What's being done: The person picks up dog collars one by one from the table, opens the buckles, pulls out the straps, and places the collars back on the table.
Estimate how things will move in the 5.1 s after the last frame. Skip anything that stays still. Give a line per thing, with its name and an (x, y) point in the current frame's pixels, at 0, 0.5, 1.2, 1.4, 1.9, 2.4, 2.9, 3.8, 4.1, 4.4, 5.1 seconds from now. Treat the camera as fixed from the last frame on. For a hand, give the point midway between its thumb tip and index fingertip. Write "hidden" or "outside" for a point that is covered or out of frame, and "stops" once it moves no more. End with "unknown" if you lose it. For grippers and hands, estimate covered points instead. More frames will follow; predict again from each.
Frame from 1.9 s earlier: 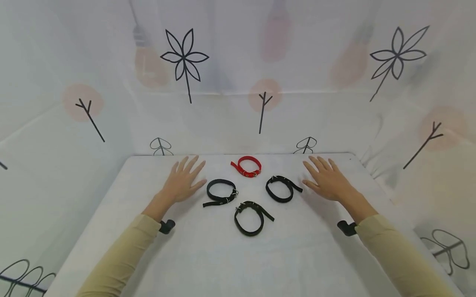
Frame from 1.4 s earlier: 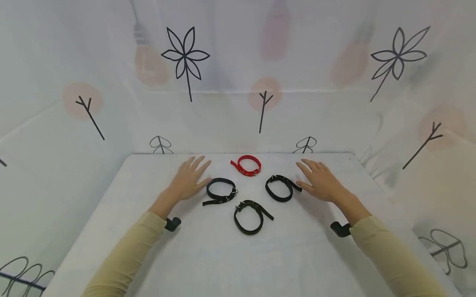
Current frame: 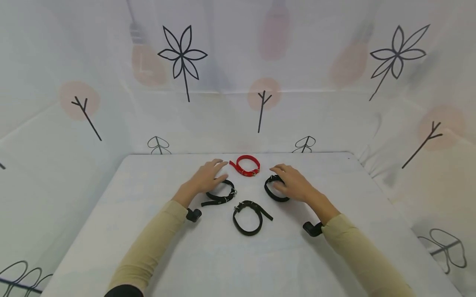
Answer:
left hand: (234, 170) (240, 168) (245, 166) (246, 166) (245, 171) (244, 171) (248, 166) (255, 161) (256, 164) (257, 165) (252, 159)
right hand: (278, 177) (268, 178) (258, 175) (256, 176) (256, 178) (256, 171) (261, 162) (260, 162) (258, 166) (258, 168) (259, 160)

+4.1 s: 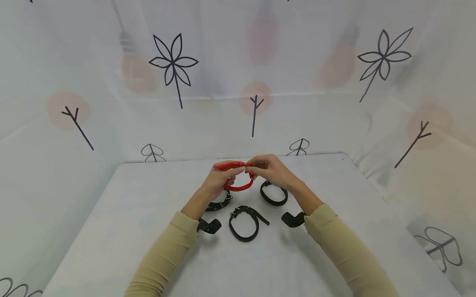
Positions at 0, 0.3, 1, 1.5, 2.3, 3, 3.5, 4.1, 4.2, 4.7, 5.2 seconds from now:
left hand: (250, 168) (251, 169) (246, 163) (247, 162) (245, 163) (241, 163) (243, 164) (242, 165) (242, 165) (239, 163) (238, 164)
right hand: (252, 169) (251, 172) (252, 164) (249, 164) (249, 163) (250, 161) (252, 161) (250, 160) (251, 160) (257, 152) (261, 149)

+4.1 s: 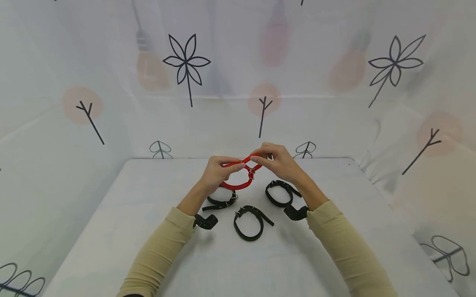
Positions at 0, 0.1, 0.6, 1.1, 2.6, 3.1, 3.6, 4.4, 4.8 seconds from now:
right hand: (259, 160) (259, 160) (266, 152) (270, 149) (263, 151) (256, 161) stops

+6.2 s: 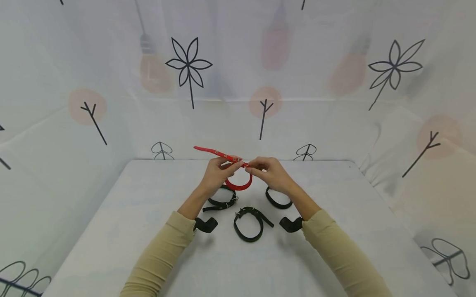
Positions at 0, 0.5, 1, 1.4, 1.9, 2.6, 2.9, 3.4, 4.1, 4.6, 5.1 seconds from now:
red dog collar: (234, 170) (236, 172) (237, 169) (240, 172) (240, 172) (243, 175) (244, 176) (245, 177) stops

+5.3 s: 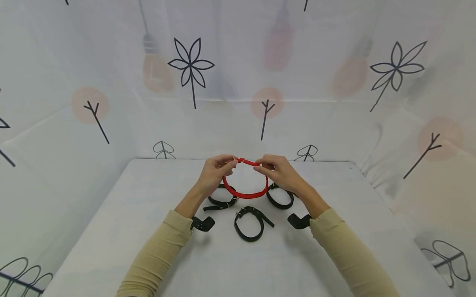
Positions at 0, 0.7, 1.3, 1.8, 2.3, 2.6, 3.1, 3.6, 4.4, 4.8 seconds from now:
red dog collar: (245, 179) (245, 183) (246, 187) (249, 184) (251, 176) (255, 168) stops
left hand: (244, 162) (238, 162) (226, 165) (215, 164) (209, 164) (209, 167) (209, 170) (210, 164) (216, 161) (214, 164)
right hand: (261, 170) (265, 171) (281, 165) (290, 165) (299, 161) (305, 159) (307, 162) (308, 162) (304, 161) (308, 164)

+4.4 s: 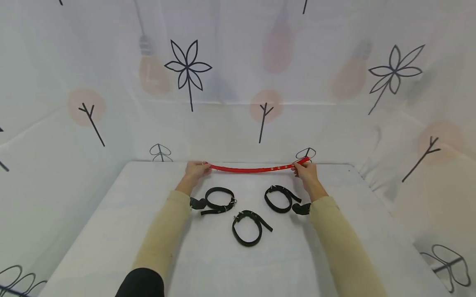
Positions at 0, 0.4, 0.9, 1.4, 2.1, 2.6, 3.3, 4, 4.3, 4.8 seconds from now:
black dog collar: (280, 199) (280, 199) (280, 199) (280, 199) (280, 199) (280, 199) (280, 199) (278, 198) (277, 191) (274, 185)
left hand: (214, 164) (212, 166) (208, 167) (213, 174) (238, 186) (260, 191) (270, 193) (273, 194) (272, 188) (270, 183)
right hand: (302, 164) (306, 167) (312, 171) (311, 177) (305, 192) (302, 197) (298, 199) (295, 199) (295, 193) (291, 186)

